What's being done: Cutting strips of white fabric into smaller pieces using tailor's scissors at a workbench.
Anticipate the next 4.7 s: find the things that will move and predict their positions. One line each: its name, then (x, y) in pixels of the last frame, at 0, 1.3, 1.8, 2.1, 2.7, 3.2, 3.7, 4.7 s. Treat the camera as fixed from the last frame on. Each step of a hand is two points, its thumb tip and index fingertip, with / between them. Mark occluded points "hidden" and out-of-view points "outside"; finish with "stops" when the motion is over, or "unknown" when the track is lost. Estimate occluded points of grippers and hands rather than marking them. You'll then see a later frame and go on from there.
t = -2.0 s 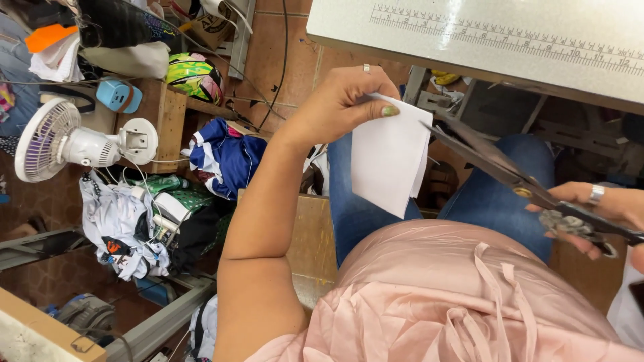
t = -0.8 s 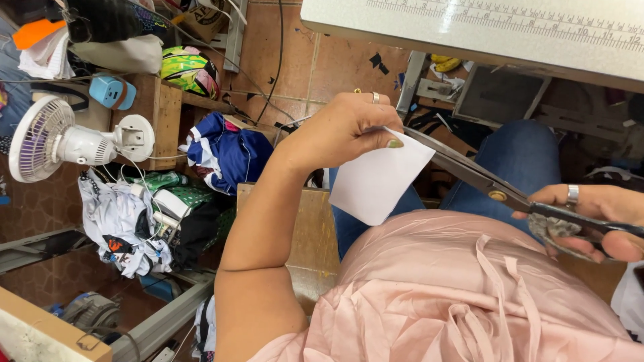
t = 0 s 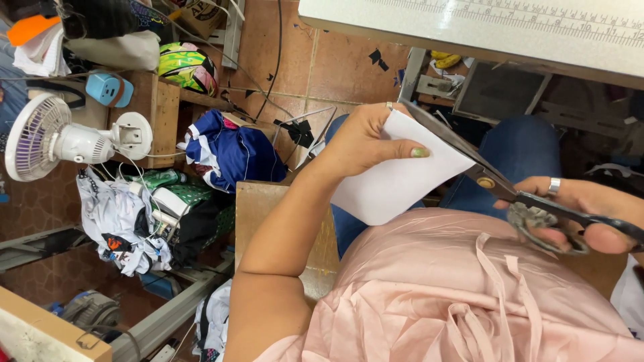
large black-handled tailor's scissors: (491, 184) outside stops
small folded white fabric piece: (401, 173) outside outside outside outside outside stops
left hand: (423, 152)/(423, 141) outside (634, 248)/(637, 233) outside (620, 229)/(635, 228) (635, 232)/outside outside (597, 322)/(629, 317)
right hand: (576, 229)/(492, 203) outside (632, 286)/(632, 284) outside outside outside outside (629, 256)/outside

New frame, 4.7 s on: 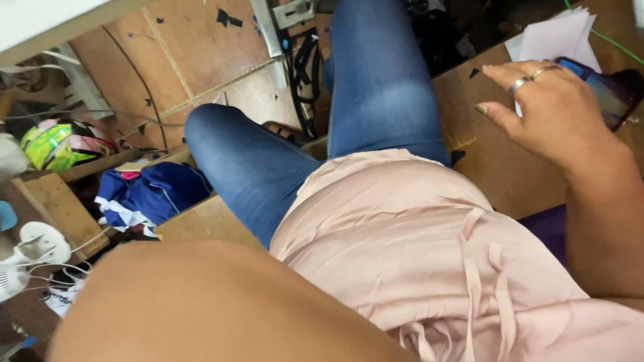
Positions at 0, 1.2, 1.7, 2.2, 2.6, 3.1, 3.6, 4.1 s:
long white fabric strip: hidden outside outside outside outside (418, 46) (428, 23) (400, 30)
left hand: (408, 234)/(437, 209) outside outside outside (167, 144)/(169, 151) (222, 181)/(222, 176) (190, 174)/(179, 158) outside
right hand: (489, 108)/(490, 70) outside unknown

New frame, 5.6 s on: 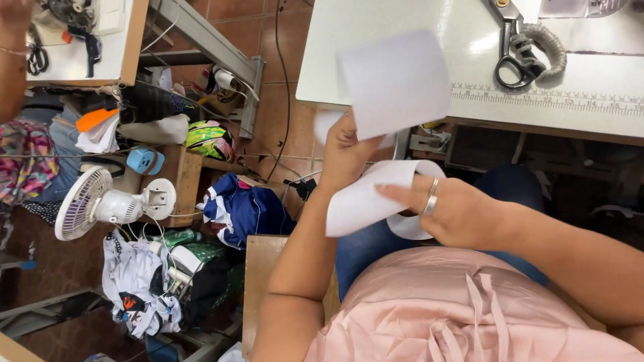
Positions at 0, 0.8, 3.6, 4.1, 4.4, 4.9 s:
long white fabric strip: (382, 141) (383, 148) (440, 96) (417, 103) (403, 153) (381, 207)
left hand: (384, 135)/(385, 121) (352, 109)/(351, 92) (413, 173)/(415, 158) (282, 205)/(282, 201) (242, 238)/(243, 236) (268, 256)/(265, 254)
right hand: (419, 208)/(387, 186) (422, 190)/(412, 191) unknown

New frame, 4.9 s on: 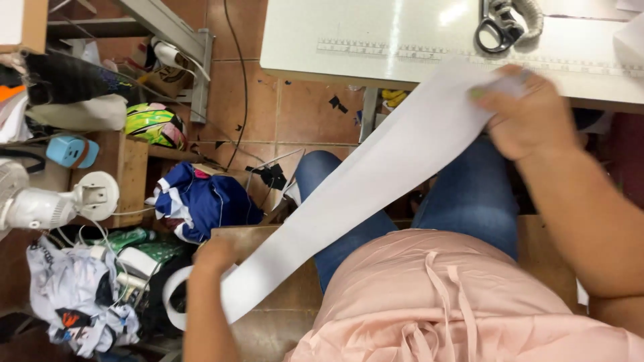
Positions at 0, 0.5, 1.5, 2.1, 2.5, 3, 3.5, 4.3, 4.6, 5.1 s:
large black-handled tailor's scissors: (500, 20) (500, 20) (500, 20) (500, 20) (500, 20) outside (480, 144) (454, 139) (453, 140) (441, 141)
long white fabric strip: (362, 186) (352, 174) (362, 153) (337, 156) (338, 153) (324, 167) (318, 163) (334, 169) (339, 172) (353, 177)
left hand: (239, 248)/(235, 246) (369, 128)/(355, 135) (363, 98)/(362, 107) (331, 99)/(339, 105) (327, 97)/(332, 113) (306, 91)/(312, 98) (295, 86)/(304, 91) (331, 102)/(338, 108) (336, 106)/(342, 109) (357, 114)/(359, 124)
right hand: (482, 90)/(502, 69) (404, 125)/(409, 111) (415, 106)/(417, 107) (388, 99)/(430, 116) (442, 54)/(447, 52) (518, 38)/outside (520, 201)/(491, 129) (484, 189)/(454, 122) (488, 193)/(467, 133) (472, 203)/(454, 134)

